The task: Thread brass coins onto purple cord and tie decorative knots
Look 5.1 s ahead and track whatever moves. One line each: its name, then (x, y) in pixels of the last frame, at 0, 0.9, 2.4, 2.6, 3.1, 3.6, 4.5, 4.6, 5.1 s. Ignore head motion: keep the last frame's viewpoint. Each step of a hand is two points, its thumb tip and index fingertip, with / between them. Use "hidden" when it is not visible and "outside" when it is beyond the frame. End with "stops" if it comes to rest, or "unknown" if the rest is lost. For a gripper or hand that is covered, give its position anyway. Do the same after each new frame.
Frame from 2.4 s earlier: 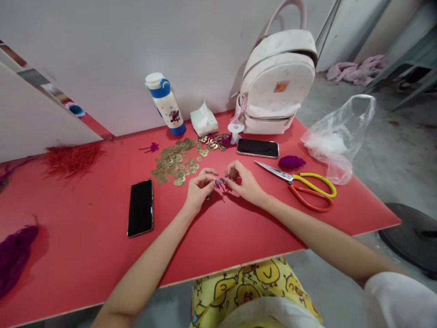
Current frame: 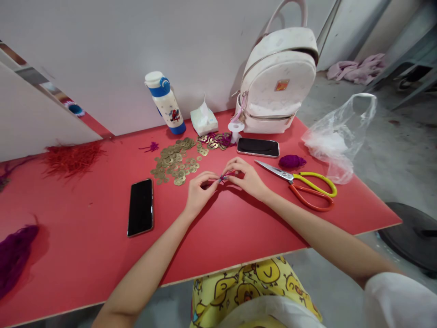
left hand: (219, 181)/(221, 182) (220, 181)/(221, 180) (218, 180)/(219, 178) (219, 179)/(218, 178) (220, 180)/(218, 179) (220, 181)/(220, 176) (215, 175)/(214, 176) stops
right hand: (225, 176)/(222, 177) (225, 174)/(226, 176) (221, 185)/(222, 186) (221, 185)/(221, 185) (224, 175)/(227, 185) (230, 168)/(231, 180) (223, 180)/(220, 181) stops

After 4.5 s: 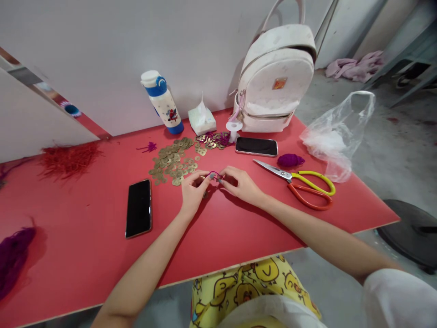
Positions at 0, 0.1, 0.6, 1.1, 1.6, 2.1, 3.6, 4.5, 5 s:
left hand: (213, 175)/(212, 176) (214, 175)/(212, 177) (214, 176)/(212, 176) (215, 176)/(213, 177) (210, 173)/(211, 176) (220, 184)/(221, 184) (219, 180)/(219, 181) stops
right hand: (221, 180)/(219, 181) (222, 179)/(218, 178) (220, 180)/(219, 179) (217, 184)/(213, 180) (219, 183)/(215, 186) (222, 177)/(221, 180) (222, 174)/(224, 183) (224, 172)/(223, 177) (225, 170)/(223, 172)

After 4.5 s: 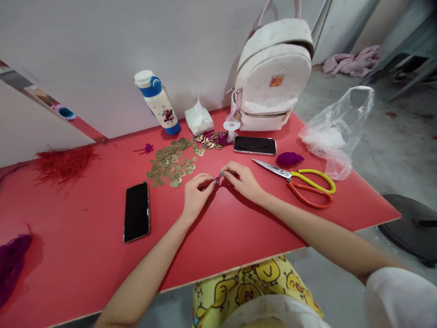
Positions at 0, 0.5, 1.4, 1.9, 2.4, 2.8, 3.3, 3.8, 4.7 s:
right hand: (222, 173)/(221, 178) (223, 171)/(221, 173) (220, 176)/(222, 178) (221, 177)/(222, 176) (222, 174)/(224, 175) (216, 183)/(217, 182) (218, 187)/(219, 190) (215, 190)/(217, 189) (225, 168)/(227, 181)

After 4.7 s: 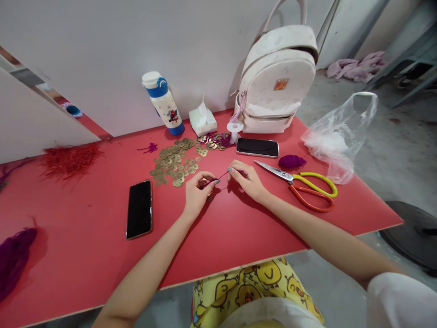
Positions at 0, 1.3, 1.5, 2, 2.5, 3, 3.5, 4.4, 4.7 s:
right hand: (229, 168)/(230, 181) (222, 178)/(224, 182) (222, 179)/(223, 184) (222, 183)/(223, 187) (221, 181)/(222, 189) (221, 185)/(219, 189) (224, 176)/(223, 178) stops

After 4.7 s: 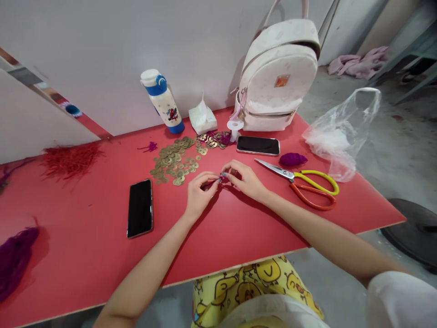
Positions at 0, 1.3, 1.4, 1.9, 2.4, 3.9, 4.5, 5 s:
right hand: (224, 173)/(223, 175) (223, 179)/(225, 178) (223, 177)/(226, 177) (224, 176)/(224, 174) (226, 175)/(227, 174) (222, 179)/(221, 181) (221, 182)/(224, 186) (220, 182)/(225, 185)

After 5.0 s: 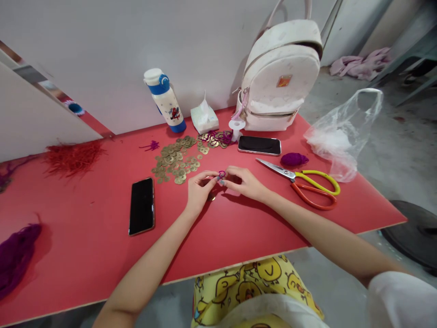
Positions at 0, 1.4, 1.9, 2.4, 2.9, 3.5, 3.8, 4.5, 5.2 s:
left hand: (221, 177)/(220, 177) (230, 187)/(228, 185) (224, 180)/(223, 180) (223, 181)/(218, 176) (223, 180)/(212, 171) (223, 181)/(222, 178) (228, 185)/(224, 177) (223, 177)/(222, 187) (220, 179)/(221, 182)
right hand: (222, 181)/(226, 184) (228, 167)/(231, 179) (229, 167)/(227, 175) (231, 164)/(229, 169) (225, 173)/(227, 175) (228, 168)/(232, 171) (225, 174)/(226, 176) (224, 177)/(218, 171) (223, 179)/(221, 182)

